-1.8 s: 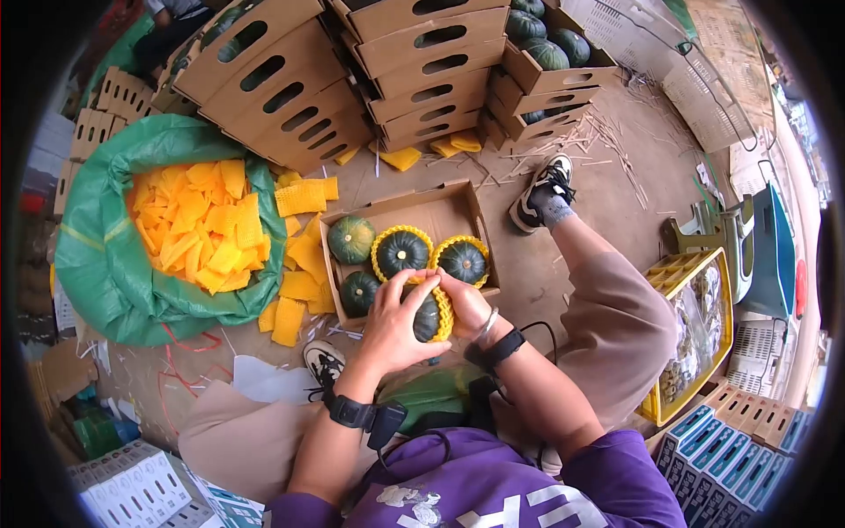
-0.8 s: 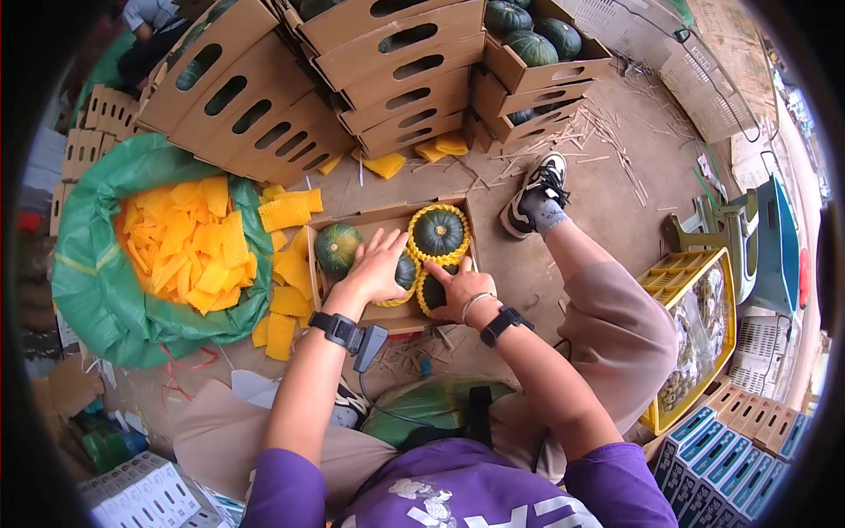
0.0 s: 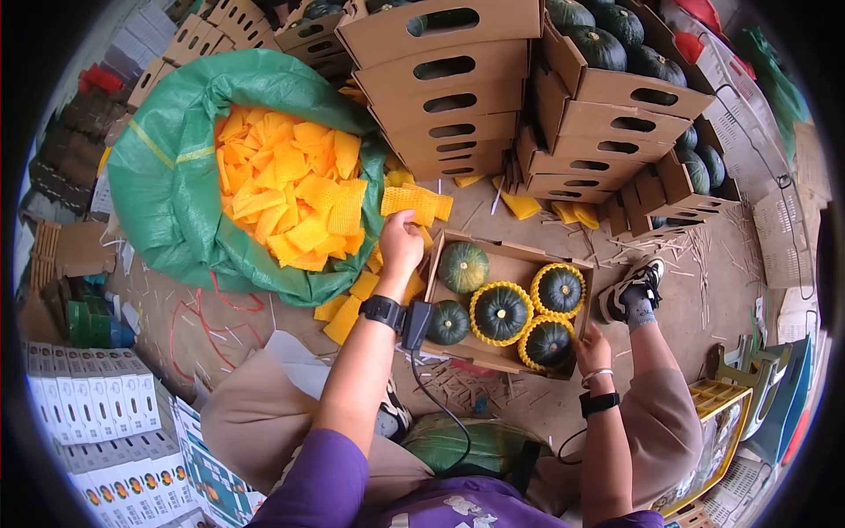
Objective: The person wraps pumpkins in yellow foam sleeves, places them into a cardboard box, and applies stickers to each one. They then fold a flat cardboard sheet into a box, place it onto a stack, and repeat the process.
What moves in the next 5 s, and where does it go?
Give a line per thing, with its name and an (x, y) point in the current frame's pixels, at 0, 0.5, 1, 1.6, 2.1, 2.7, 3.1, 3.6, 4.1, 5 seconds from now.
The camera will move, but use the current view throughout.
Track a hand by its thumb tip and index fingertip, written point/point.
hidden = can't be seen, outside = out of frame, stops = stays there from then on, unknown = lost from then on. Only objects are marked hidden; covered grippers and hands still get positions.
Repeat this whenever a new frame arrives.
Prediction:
mottled green pumpkin: (463, 267) (463, 267) (463, 267) (451, 266) (443, 337) (470, 387) (460, 382) (463, 264) (459, 273) (454, 269)
yellow foam sleeve: (409, 203) (378, 213) (463, 434) (406, 328) (405, 323) (448, 375) (460, 386) (471, 263) (465, 273) (454, 272)
left hand: (413, 228)/(410, 209) (384, 224)/(377, 197) (484, 417)/(481, 398) (413, 331)/(407, 322) (436, 366)/(411, 311) (448, 438)/(461, 381) (456, 403)/(449, 355) (475, 289)/(476, 239) (461, 302)/(481, 259) (450, 400)/(456, 383)
right hand: (572, 337)/(583, 323) (570, 311)/(581, 289) (488, 427)/(484, 415) (444, 290)/(453, 260) (461, 328)/(460, 309) (478, 360)/(476, 358) (497, 365)/(478, 354) (484, 324)/(479, 287) (481, 324)/(486, 282) (467, 400)/(482, 356)

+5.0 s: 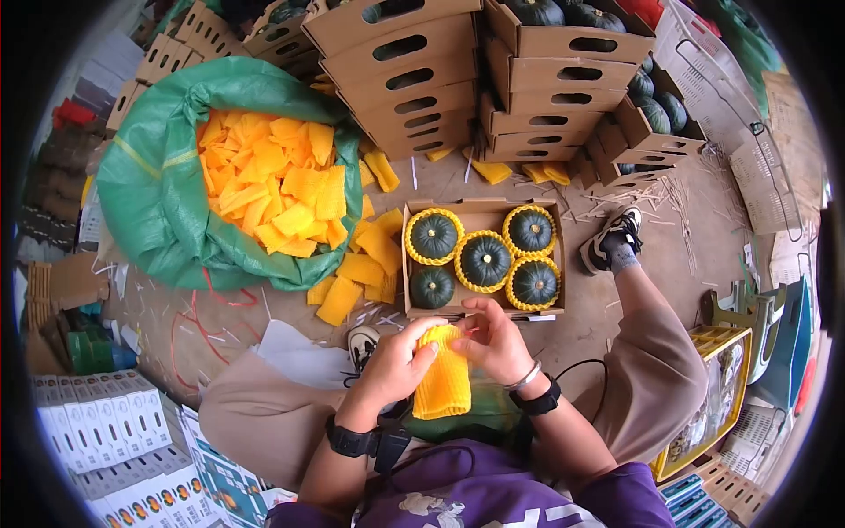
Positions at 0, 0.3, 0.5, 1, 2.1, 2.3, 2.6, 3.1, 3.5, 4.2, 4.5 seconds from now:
small dark green pumpkin: (432, 286) (432, 286) (432, 286) (419, 285) (439, 350) (402, 279) (434, 282) stops
yellow foam sleeve: (441, 374) (482, 361) (449, 348) (359, 283) (449, 350) (412, 280) (442, 284) (430, 285) stops
yellow foam sleeve: hidden hidden hidden hidden hidden hidden hidden (340, 235) (409, 319) (460, 323) (481, 295)
left hand: (438, 344)/(442, 327) (465, 388)/(463, 377) (421, 348)/(415, 339) (371, 295)/(364, 275) (453, 373)/(433, 313) (432, 295)/(403, 252) (447, 304)/(447, 270) (377, 240)/(355, 234) (405, 300)/(405, 282) (475, 323)/(471, 315) (454, 286)/(446, 279)
right hand: (456, 345)/(465, 301) (491, 345)/(478, 340) (480, 344)/(484, 329) (416, 308)/(413, 268) (454, 312)/(427, 316) (451, 277)/(442, 262) (449, 251)/(426, 229) (437, 315)/(432, 295) (464, 321)/(467, 301) (480, 350)/(486, 336) (499, 304)/(495, 293)

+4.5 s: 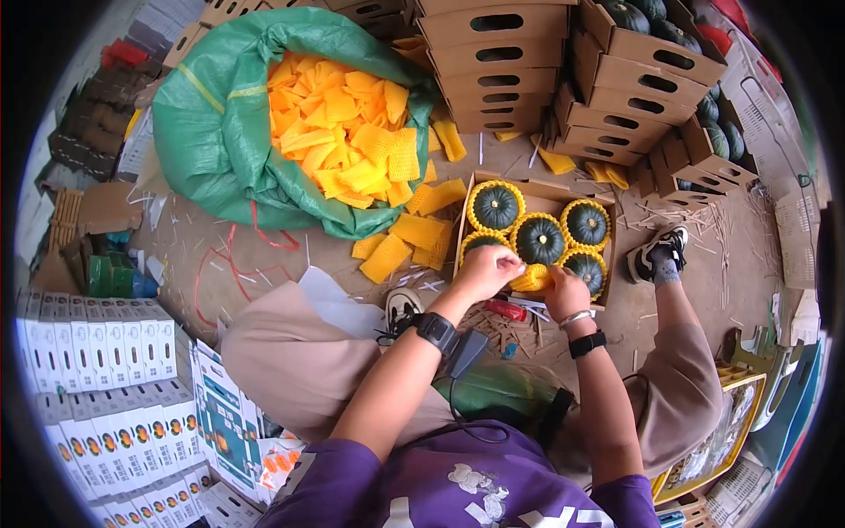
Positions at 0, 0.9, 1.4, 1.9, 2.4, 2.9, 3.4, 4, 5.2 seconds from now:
yellow foam sleeve: hidden (494, 331) (525, 325) (523, 275) (564, 179) (539, 203) (546, 203) stops
white sticker sheet: hidden hidden hidden hidden hidden hidden (201, 462) (289, 466) (326, 323)
left hand: (513, 258)/(505, 251) (499, 305)/(501, 291) (513, 346)/(506, 332) (531, 259)/(530, 242) (549, 317)/(544, 325) (532, 282)/(528, 274) (298, 319)/(303, 286) (289, 457)/(286, 476) (370, 498)/(376, 471)
right hand: (549, 287)/(547, 275) (537, 297)/(536, 281) (549, 310)/(539, 305) (541, 274)/(549, 255) (564, 190)/(574, 177) (553, 210)/(547, 198) (549, 212)/(560, 196) (539, 268)/(547, 255) (393, 351)/(409, 308)

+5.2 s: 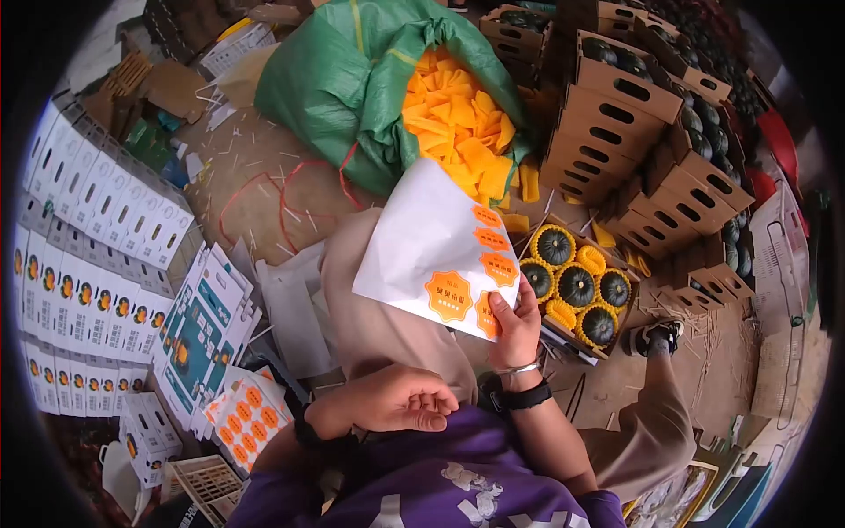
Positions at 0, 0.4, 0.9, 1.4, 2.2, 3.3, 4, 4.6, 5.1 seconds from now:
white sticker sheet: (438, 253) (454, 266) (473, 254) (470, 243) (510, 215) (501, 261) (507, 249) (489, 233) (485, 240)
orange sticker: hidden hidden (514, 291) (531, 275) stops
orange sticker: hidden hidden hidden hidden hidden (531, 279) (535, 269) (551, 249) (559, 238)
orange sticker: hidden hidden hidden hidden hidden (544, 257) (550, 244) (534, 234) (521, 226)
orange sticker: hidden hidden hidden hidden hidden (541, 245) (546, 233) (532, 221) (520, 212)
left hand: (449, 411)/(450, 392) (462, 299)/(457, 285) (483, 281)/(480, 274) (476, 259)/(471, 254) (502, 275)/(504, 260) (500, 285)/(502, 275) (497, 282)/(497, 254) (486, 281)/(499, 250) (471, 274)/(474, 244)
right hand: (491, 295)/(509, 271) (492, 316)/(536, 276) (532, 293)/(529, 296) (533, 283)/(533, 273) (517, 283)/(532, 256) (582, 285)/(582, 287) (550, 285)/(558, 266) (528, 281)/(518, 279) (552, 245)/(554, 245)

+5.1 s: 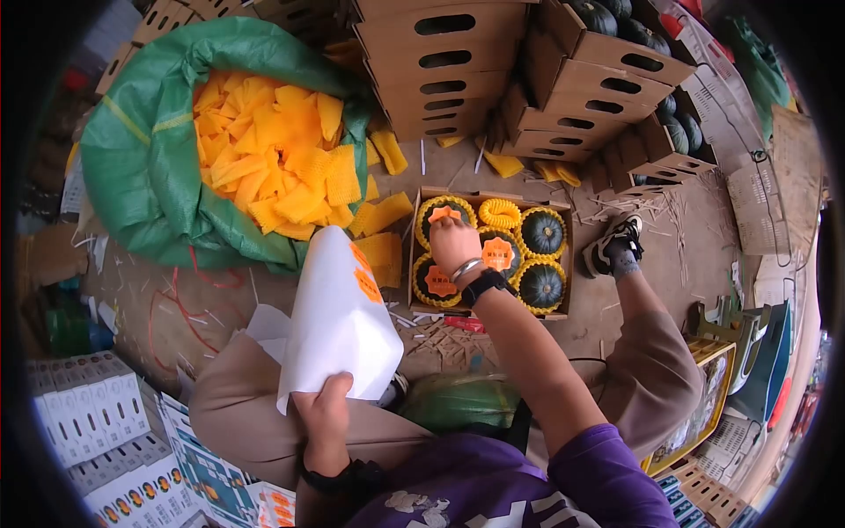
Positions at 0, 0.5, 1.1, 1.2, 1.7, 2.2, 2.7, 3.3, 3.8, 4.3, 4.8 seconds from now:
white sticker sheet: (338, 321) (347, 313) (457, 325) (443, 341) (435, 362) (427, 329) (443, 342) (448, 392) (441, 372) (162, 439) (288, 392)
orange sticker: (367, 285) (370, 258) (471, 350) (455, 337) (458, 335) (541, 280) (542, 283) stops
orange sticker: (360, 257) (366, 220) (498, 284) (485, 276) (463, 305) (456, 264) (446, 276) (466, 323) (548, 227) stops
teal printed cardboard lid: (205, 455) (205, 455) (205, 455) (205, 455) (205, 455) (205, 455) (205, 455) (205, 455) (201, 465) (199, 474) (197, 482)
left hand: (341, 383)/(326, 341) (332, 387)/(315, 344) (416, 384)/(401, 356) (421, 373)/(424, 376) (445, 359)/(443, 356) (419, 332)/(422, 334) (430, 350)/(439, 309) (457, 361)/(458, 345) (440, 334)/(437, 325) (132, 444)/(124, 423) (214, 432)/(211, 435)
right hand: (439, 232)/(442, 230) (427, 270)/(419, 238) (479, 348)/(513, 282) (475, 350)/(535, 279) (487, 351)/(486, 345) (537, 301)/(540, 291) (519, 309)/(524, 279) (483, 347)/(479, 327) (546, 241)/(545, 238) (543, 236)/(531, 211) (567, 266)/(575, 245)

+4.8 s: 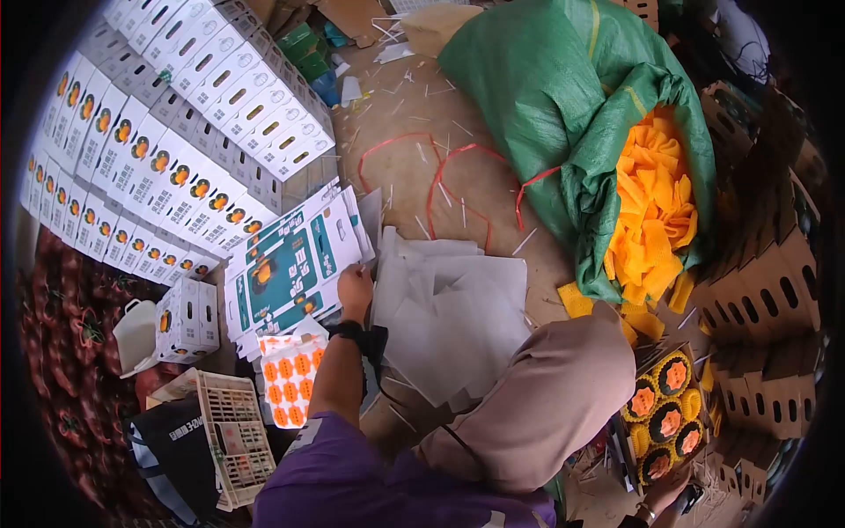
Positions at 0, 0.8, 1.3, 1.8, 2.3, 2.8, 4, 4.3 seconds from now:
teal printed cardboard lid: (293, 268) (256, 228) (268, 254) (540, 524) (675, 414) (733, 311) (594, 491) (609, 525)
left hand: (369, 269)/(360, 265) (300, 183)/(294, 187) (165, 482)/(184, 451) (225, 436)/(273, 381) outside (548, 501)/(558, 493) (642, 476)/(690, 417) (742, 482)/(779, 410)
right hand: (677, 470)/(691, 464) (669, 458)/(675, 453) (611, 471)/(655, 458) unknown

